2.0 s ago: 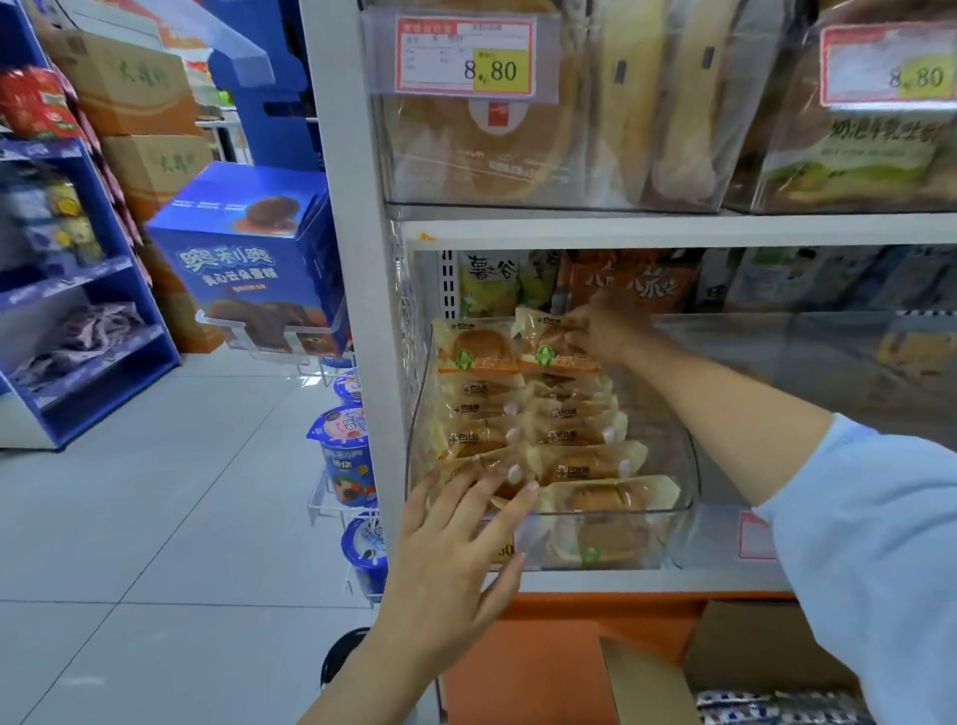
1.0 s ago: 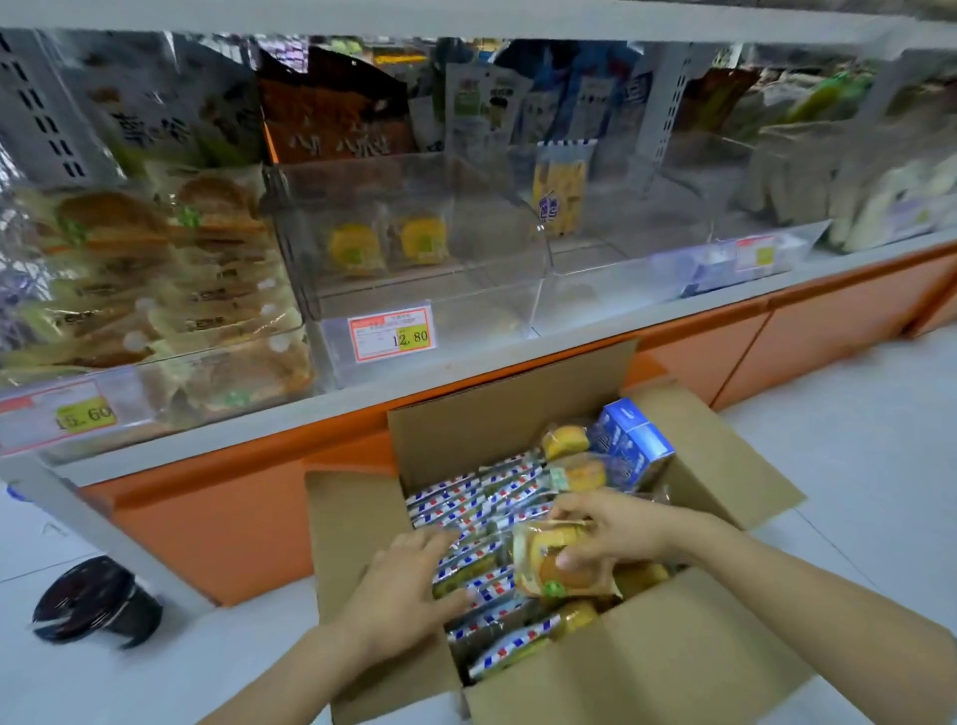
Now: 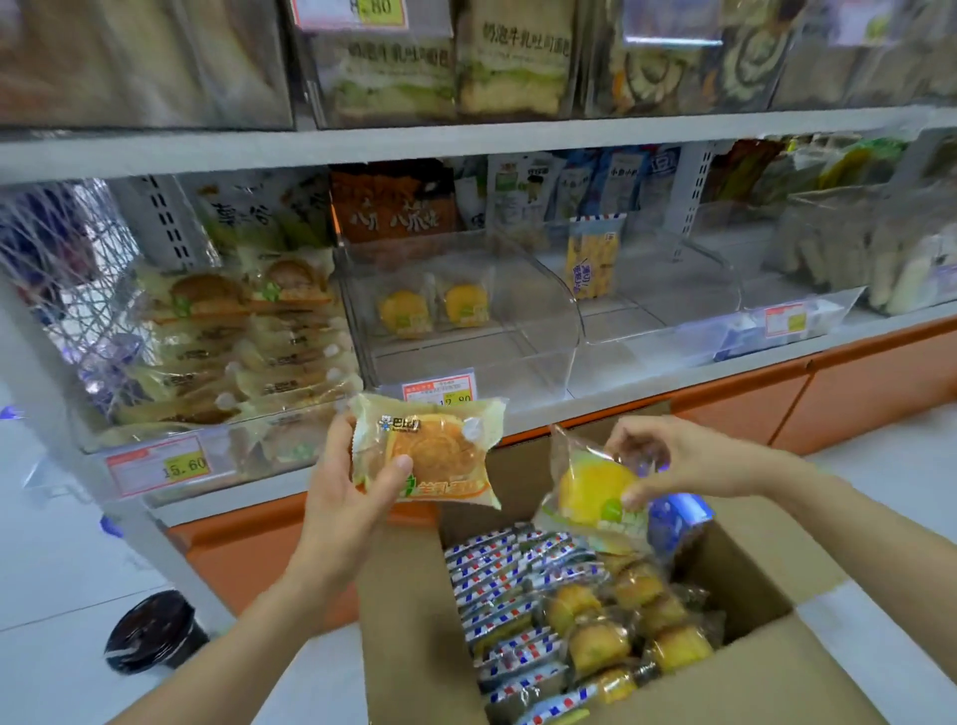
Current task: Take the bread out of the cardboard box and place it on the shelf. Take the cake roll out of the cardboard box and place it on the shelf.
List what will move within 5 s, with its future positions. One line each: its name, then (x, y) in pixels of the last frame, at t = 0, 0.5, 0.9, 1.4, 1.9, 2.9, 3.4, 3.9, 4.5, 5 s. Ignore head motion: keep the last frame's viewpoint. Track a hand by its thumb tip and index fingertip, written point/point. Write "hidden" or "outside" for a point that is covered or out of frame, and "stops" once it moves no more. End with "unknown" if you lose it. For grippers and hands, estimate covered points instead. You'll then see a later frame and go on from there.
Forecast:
round bun in cream and orange wrapper: (429, 450) (281, 345) (275, 350) (242, 335) (229, 317) stops
round yellow cake in clear wrapper: (598, 492) (423, 312) (404, 327) (407, 330) stops
sliced cake pack with striped edges: hidden hidden hidden hidden hidden hidden (493, 592) (454, 532) (427, 537) (432, 445)
sliced cake pack with striped edges: hidden hidden hidden hidden hidden hidden hidden hidden (514, 640) (570, 538)
left hand: (418, 458)/(397, 422) (266, 356)/(247, 328) (254, 357)/(234, 330) (217, 348)/(189, 317) (219, 459)/(223, 399) (431, 679)/(423, 642) (482, 605)/(465, 535) (422, 516)/(412, 532) (389, 516)/(385, 516) (375, 424)/(376, 418)
right hand: (621, 510)/(612, 470) (437, 323)/(431, 287) (409, 331)/(403, 303) (261, 334)/(238, 289) (242, 307)/(243, 285) (512, 611)/(506, 595) (501, 548)/(498, 546) (531, 608)/(529, 602) (509, 606)/(515, 599) (575, 464)/(574, 472)

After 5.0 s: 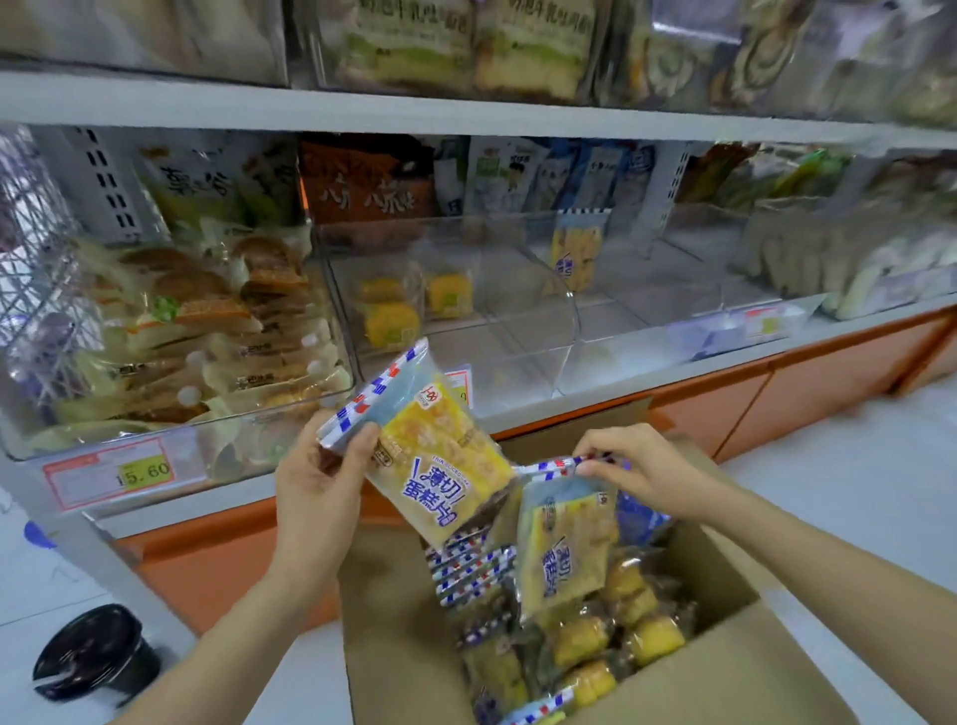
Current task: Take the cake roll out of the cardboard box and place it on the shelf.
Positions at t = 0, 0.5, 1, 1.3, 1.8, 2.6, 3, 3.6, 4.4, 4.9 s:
sliced cake pack with striped edges: (426, 445) (599, 354) (604, 325) (595, 336) (616, 317) (570, 274) (549, 299) (566, 293) (566, 293) hidden
sliced cake pack with striped edges: (565, 538) (677, 284) (580, 272) (534, 266) (600, 248) hidden hidden hidden hidden hidden
bunch of sliced cake packs with striped edges: hidden hidden hidden hidden hidden hidden hidden (483, 587) (506, 551) (644, 340)
left hand: (371, 425)/(373, 419) (559, 312)/(559, 307) (586, 279)/(576, 274) (580, 289)/(565, 281) (597, 272)/(586, 265) (589, 349)/(572, 296) (587, 351)/(569, 301) (451, 583)/(428, 556) (521, 568)/(450, 501) (655, 350)/(617, 316)
right hand: (574, 465)/(574, 473) (714, 217)/(710, 225) (585, 224)/(586, 230) (534, 218)/(533, 218) (593, 196)/(561, 220) (570, 250)/(574, 240) (550, 255)/(561, 223) (502, 567)/(487, 549) (509, 504)/(514, 504) (664, 336)/(649, 254)

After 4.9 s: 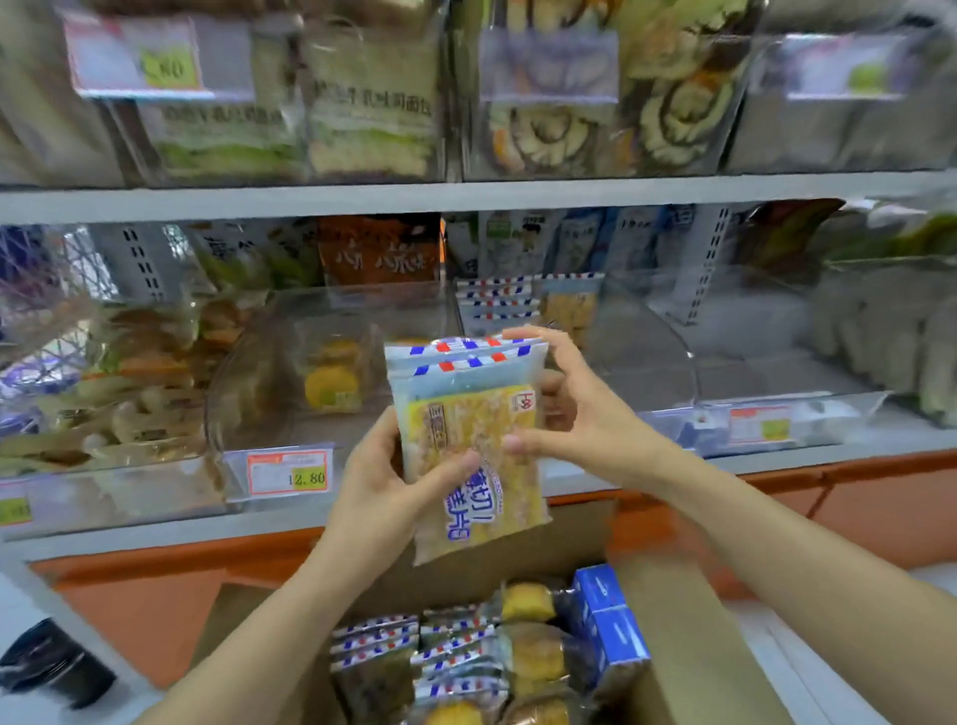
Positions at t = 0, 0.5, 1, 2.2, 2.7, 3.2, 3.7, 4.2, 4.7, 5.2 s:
bunch of sliced cake packs with striped edges: (471, 445) (523, 363) (515, 409) (526, 463) stops
bunch of sliced cake packs with striped edges: hidden hidden hidden (421, 662) (455, 587) (561, 331) (523, 388) stops
round yellow cake in clear wrapper: (535, 658) (535, 658) (535, 658) (535, 658) (535, 658) (535, 658) (535, 658) (535, 658) (533, 661) (470, 622)
left hand: (475, 461)/(454, 412) (495, 436)/(472, 361) (477, 438)/(469, 376) (389, 670)/(386, 605) (462, 582)/(445, 524) (517, 365)/(486, 315) (495, 444)/(482, 368) (485, 502)/(504, 460) (526, 661)/(534, 627) (441, 615)/(450, 597)
right hand: (502, 444)/(504, 342) (531, 353)/(557, 288) (518, 342)/(542, 288) (428, 623)/(427, 621) (448, 511)/(445, 480) (577, 331)/(609, 264) (529, 374)/(531, 339) (542, 427)/(544, 400) (544, 604)/(538, 568) (530, 593)/(533, 588)

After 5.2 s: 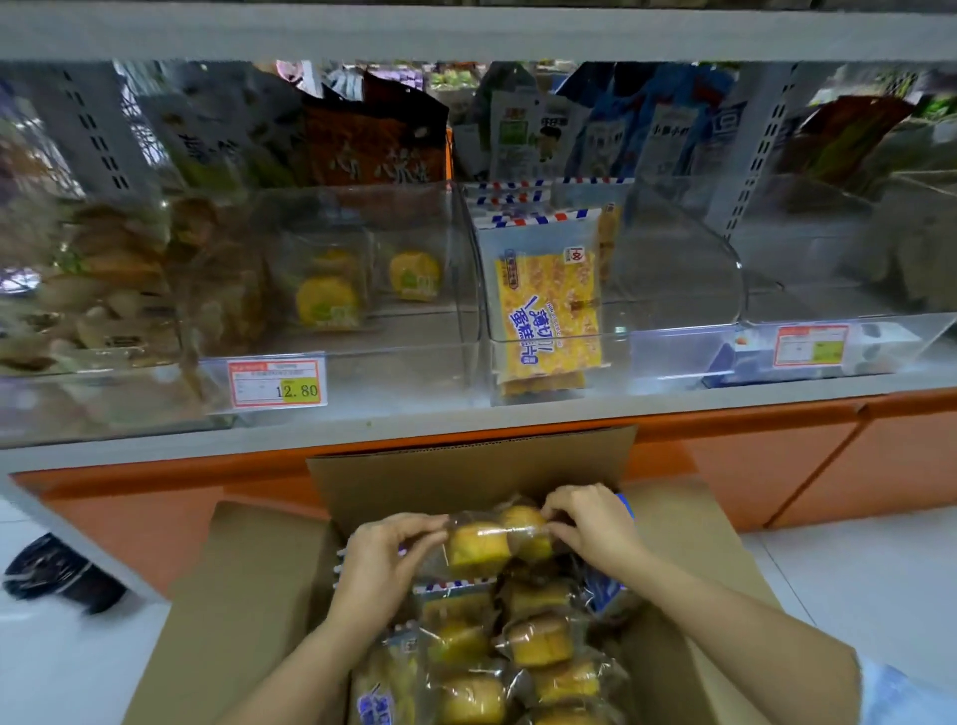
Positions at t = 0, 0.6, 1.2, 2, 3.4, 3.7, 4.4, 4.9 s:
round yellow cake in clear wrapper: (526, 531) (441, 410) (327, 293) hidden hidden hidden hidden hidden
round yellow cake in clear wrapper: (476, 546) (387, 502) (180, 361) (227, 316) (315, 315) stops
round yellow cake in clear wrapper: hidden hidden hidden hidden (455, 647) (452, 653) (399, 587) (219, 421)
round yellow cake in clear wrapper: hidden hidden hidden hidden hidden (524, 643) (525, 622) (335, 297)
left hand: (445, 538)/(455, 520) (338, 418)/(359, 441) (50, 293)/(105, 304) (98, 254)/(136, 266) (300, 641)/(301, 608) (356, 641)/(357, 598) (391, 593)/(373, 578) (150, 433)/(116, 386)
right hand: (539, 520)/(541, 515) (470, 390)/(466, 390) (340, 303)/(339, 268) (186, 292)/(170, 237) (450, 708)/(444, 650) (441, 642)/(435, 622) (526, 615)/(513, 585) (372, 282)/(361, 247)

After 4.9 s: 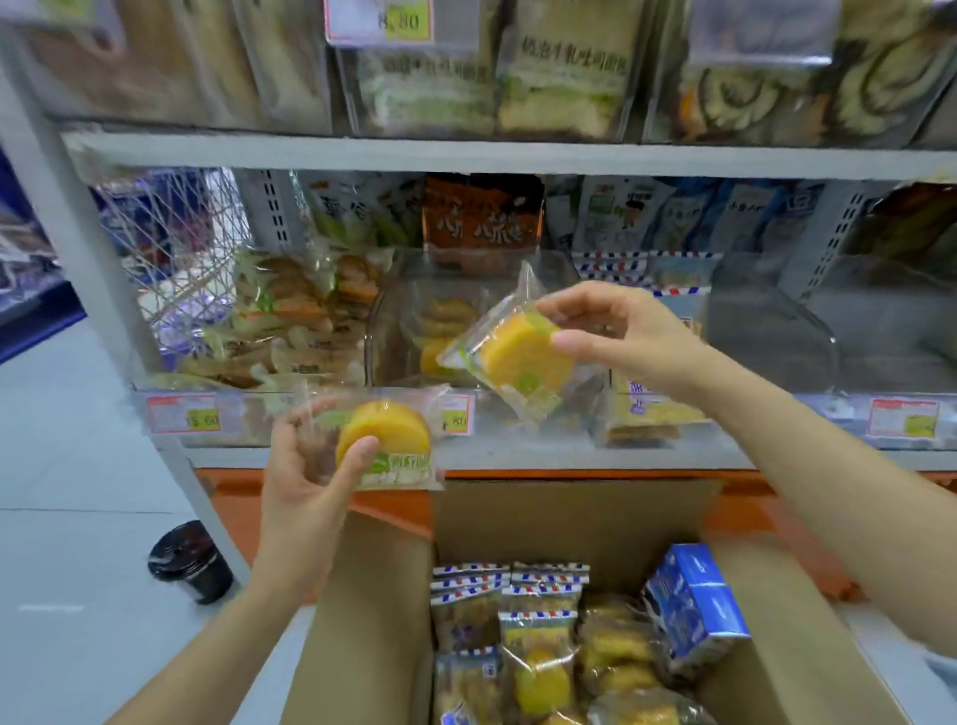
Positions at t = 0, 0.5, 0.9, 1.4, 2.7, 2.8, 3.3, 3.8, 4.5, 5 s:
round yellow cake in clear wrapper: (383, 439) (367, 419) (381, 404) (508, 333) (522, 336) stops
round yellow cake in clear wrapper: (522, 353) (441, 354) (438, 356) hidden hidden hidden (444, 366) stops
bunch of sliced cake packs with striped edges: (549, 580) (549, 580) (549, 580) (549, 580) (549, 580) (549, 580) (549, 580) (533, 595) (658, 502) (815, 319)
left hand: (371, 444)/(345, 406) (350, 404)/(319, 378) (369, 391)/(342, 365) (505, 304)/(485, 263) (531, 296)/(527, 282) (534, 311)/(536, 300) (431, 620)/(421, 597) (418, 630)/(406, 606) (658, 507)/(633, 458) (838, 304)/(789, 282)
right hand: (550, 343)/(537, 314) (438, 349)/(433, 322) (432, 339)/(431, 344) (534, 294)/(524, 273) (584, 266)/(571, 254) (603, 260)/(583, 248) (541, 587)/(531, 550) (548, 584)/(544, 588) (662, 439)/(661, 425) (816, 311)/(847, 237)

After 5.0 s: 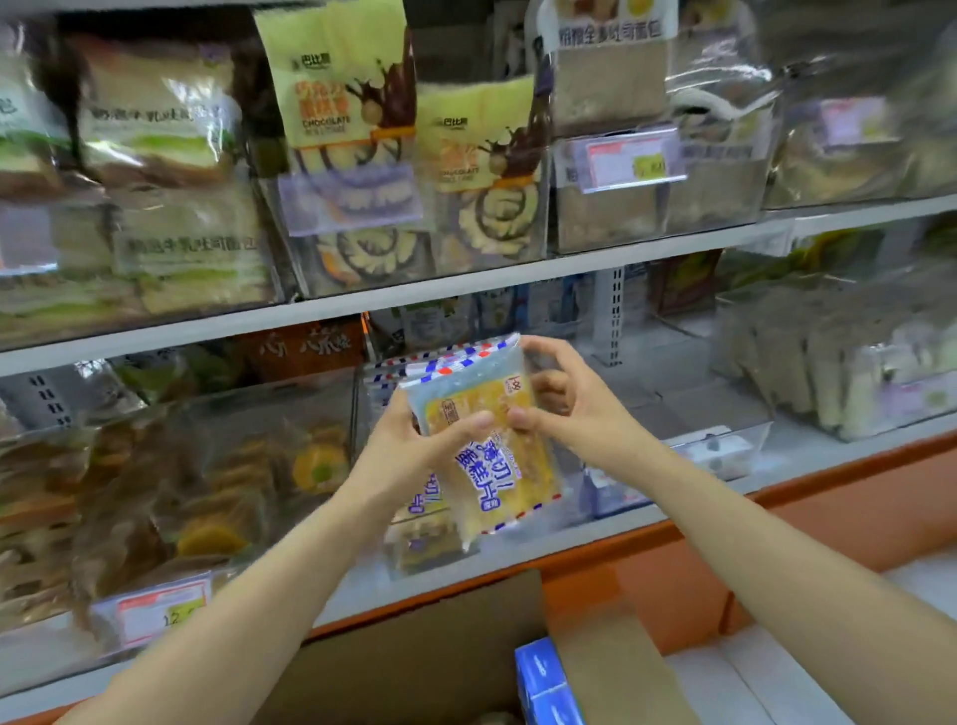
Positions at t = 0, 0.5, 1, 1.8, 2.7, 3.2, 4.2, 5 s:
bunch of sliced cake packs with striped edges: (481, 437) (502, 371) (507, 382) (505, 390) (502, 396) (498, 417) (474, 432) (474, 432)
left hand: (496, 419)/(479, 394) (518, 364)/(462, 345) (510, 371)/(483, 353) (473, 481)/(462, 404) (495, 393)/(477, 344) (505, 396)/(480, 353) (259, 665)/(261, 588) (252, 697)/(269, 639)
right hand: (507, 416)/(514, 344) (512, 384)/(534, 324) (499, 368)/(524, 324) (498, 364)/(513, 330) (490, 373)/(496, 327) (494, 395)/(503, 344) outside/(340, 691) (321, 708)/(321, 707)

